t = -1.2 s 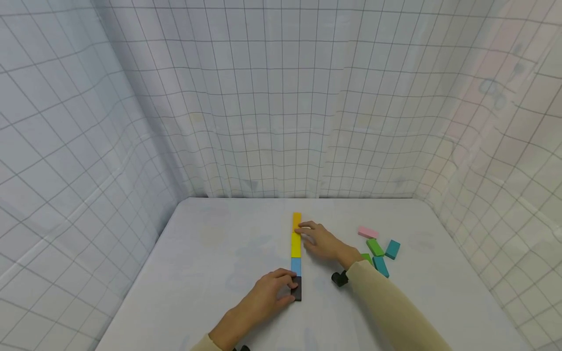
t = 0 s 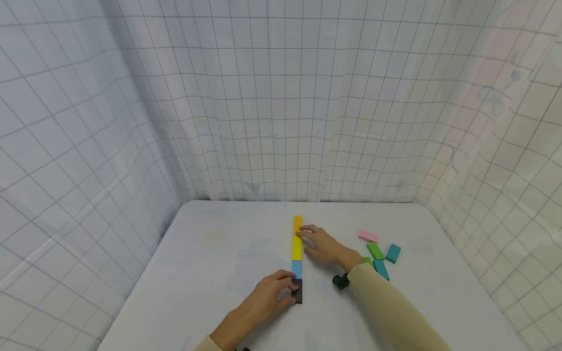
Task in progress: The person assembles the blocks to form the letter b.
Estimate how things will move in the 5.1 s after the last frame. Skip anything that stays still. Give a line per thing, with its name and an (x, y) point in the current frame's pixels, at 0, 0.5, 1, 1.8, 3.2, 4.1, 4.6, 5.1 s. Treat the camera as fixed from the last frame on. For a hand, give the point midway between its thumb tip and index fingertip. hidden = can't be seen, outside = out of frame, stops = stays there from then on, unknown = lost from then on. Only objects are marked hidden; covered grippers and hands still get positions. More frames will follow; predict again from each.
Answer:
right hand: (292, 240) (294, 240) (300, 242) (316, 237) (349, 233) (356, 238) stops

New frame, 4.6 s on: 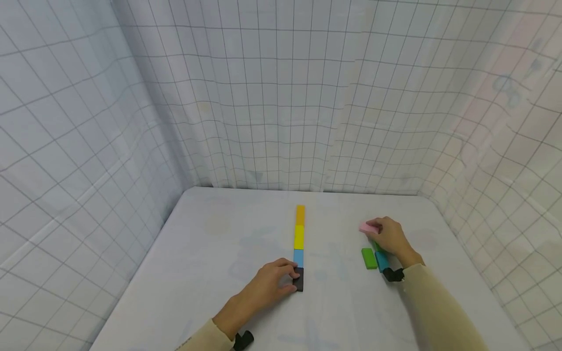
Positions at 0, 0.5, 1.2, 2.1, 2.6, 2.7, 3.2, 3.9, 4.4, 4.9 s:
pink block: (369, 228) (367, 228) (362, 228) (352, 229) (344, 230) (342, 230) (334, 233) (323, 236) (316, 236) (314, 237)
right hand: (358, 229) (356, 229) (351, 228) (341, 229) (334, 230) (332, 231) (322, 234) (312, 236) (305, 237) (303, 238)

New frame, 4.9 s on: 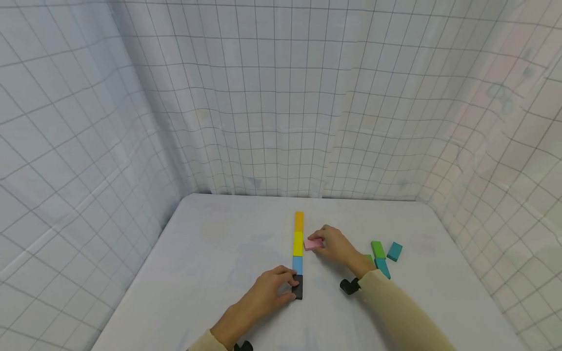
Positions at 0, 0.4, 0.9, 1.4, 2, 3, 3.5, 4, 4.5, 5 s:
right hand: (302, 245) (301, 245) (301, 245) (302, 244) (310, 245) (344, 241) (365, 244) stops

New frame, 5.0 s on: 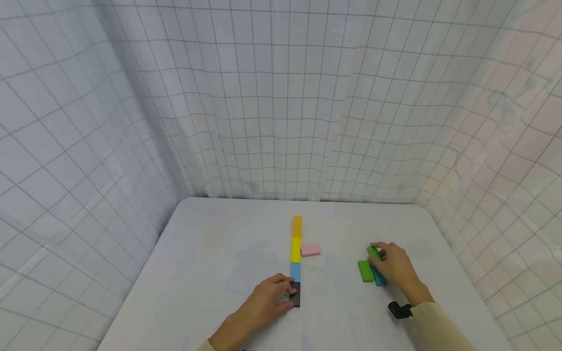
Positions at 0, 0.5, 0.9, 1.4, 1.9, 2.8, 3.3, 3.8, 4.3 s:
green block: (374, 254) (372, 252) (372, 248) (365, 248) (349, 249) (337, 251) (334, 254) stops
right hand: (361, 252) (360, 250) (361, 245) (353, 245) (338, 247) (326, 251) (322, 253) stops

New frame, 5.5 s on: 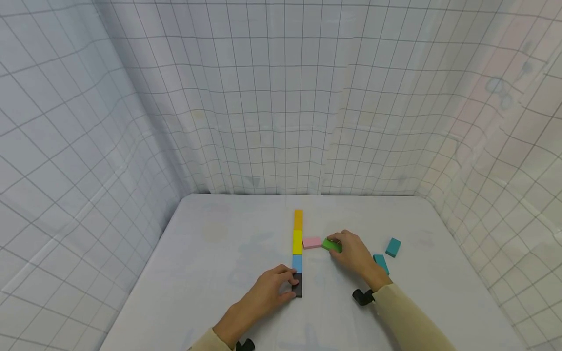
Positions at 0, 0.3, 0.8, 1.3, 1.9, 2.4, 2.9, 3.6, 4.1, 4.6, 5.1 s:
right hand: (320, 246) (320, 245) (321, 245) (329, 246) (341, 246) (350, 251) (356, 261) stops

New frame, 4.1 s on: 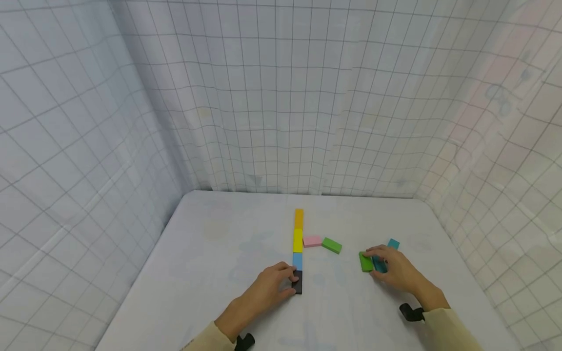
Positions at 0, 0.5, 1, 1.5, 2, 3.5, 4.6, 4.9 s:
green block: (366, 261) (366, 262) (367, 262) (366, 261) (364, 262) (349, 265) stops
right hand: (356, 264) (355, 264) (355, 264) (354, 265) (353, 264) (339, 267) stops

